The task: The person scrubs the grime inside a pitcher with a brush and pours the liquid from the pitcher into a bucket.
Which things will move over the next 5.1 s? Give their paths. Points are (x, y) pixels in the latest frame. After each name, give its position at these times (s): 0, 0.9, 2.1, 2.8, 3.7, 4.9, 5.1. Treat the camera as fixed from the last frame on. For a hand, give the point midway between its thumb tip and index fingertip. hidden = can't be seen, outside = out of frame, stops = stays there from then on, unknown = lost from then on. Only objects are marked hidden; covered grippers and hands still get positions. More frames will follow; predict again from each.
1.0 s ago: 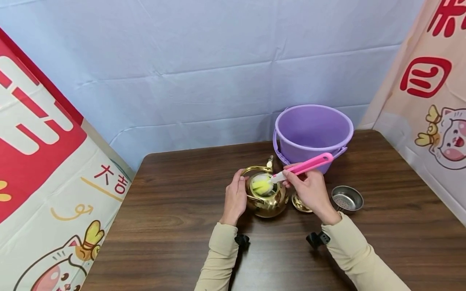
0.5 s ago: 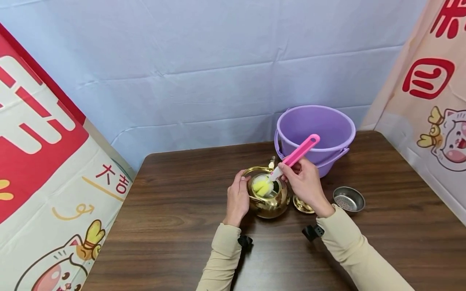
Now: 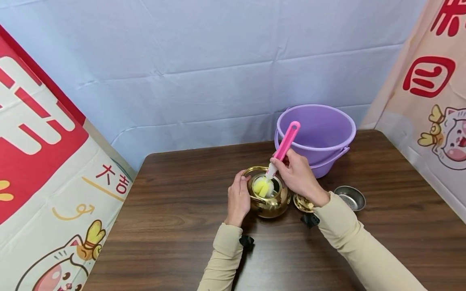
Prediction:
pink-handled sponge brush: (280, 155) (264, 163) (269, 189) (284, 190) (296, 178) (286, 162) (283, 160)
right hand: (278, 159) (265, 168) (275, 188) (282, 189) (289, 180) (283, 166) (280, 164)

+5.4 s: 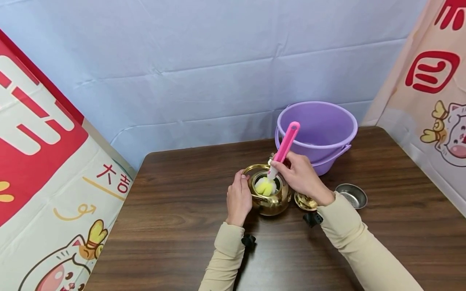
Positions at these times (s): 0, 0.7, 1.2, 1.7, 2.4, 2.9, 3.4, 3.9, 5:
pink-handled sponge brush: (280, 158) (264, 161) (257, 173) (262, 185) (277, 194) (281, 191) (289, 180) (292, 168) (280, 156)
right hand: (278, 162) (265, 170) (263, 180) (268, 187) (278, 193) (279, 188) (284, 181) (287, 170) (278, 159)

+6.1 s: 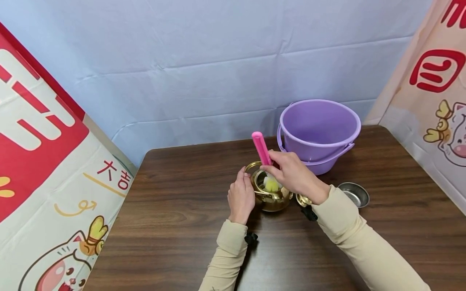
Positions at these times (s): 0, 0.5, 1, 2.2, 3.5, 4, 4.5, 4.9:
pink-handled sponge brush: (266, 161) (267, 166) (272, 169) (285, 162) (282, 159) (278, 161) (270, 169) (267, 173)
right hand: (268, 167) (270, 171) (272, 172) (282, 166) (281, 164) (277, 168) (273, 177) (270, 177)

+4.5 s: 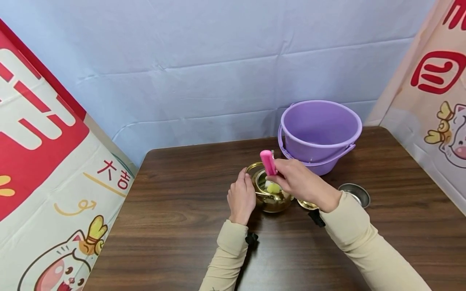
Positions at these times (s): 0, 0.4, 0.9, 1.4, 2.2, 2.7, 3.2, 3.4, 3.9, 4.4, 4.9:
pink-handled sponge brush: (271, 170) (269, 174) (273, 177) (282, 176) (295, 164) (296, 161) (288, 157) (285, 159) (279, 162) (276, 169) (277, 176)
right hand: (274, 178) (271, 178) (274, 178) (281, 178) (291, 166) (292, 162) (286, 161) (284, 163) (279, 170) (280, 175) (281, 179)

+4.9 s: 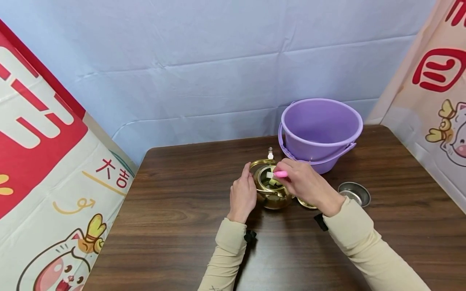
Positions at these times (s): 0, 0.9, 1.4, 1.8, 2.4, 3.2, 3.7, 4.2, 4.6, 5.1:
pink-handled sponge brush: (277, 175) (285, 172) (290, 167) (291, 164) (289, 160) (283, 162) (284, 164) (276, 172) (270, 178) (273, 184)
right hand: (281, 178) (284, 174) (285, 170) (287, 167) (286, 164) (281, 170) (283, 173) (279, 178) (276, 181) (280, 182)

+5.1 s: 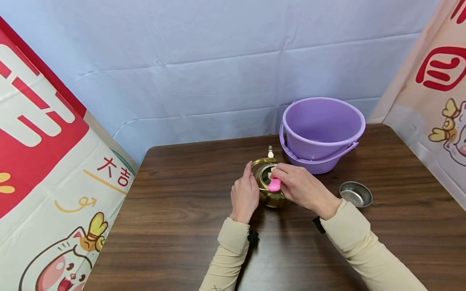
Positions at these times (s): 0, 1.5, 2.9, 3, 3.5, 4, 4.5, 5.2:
pink-handled sponge brush: (275, 184) (287, 173) (291, 169) (291, 169) (292, 166) (288, 169) (287, 171) (286, 163)
right hand: (282, 181) (284, 177) (288, 176) (288, 176) (291, 171) (288, 172) (286, 173) (284, 167)

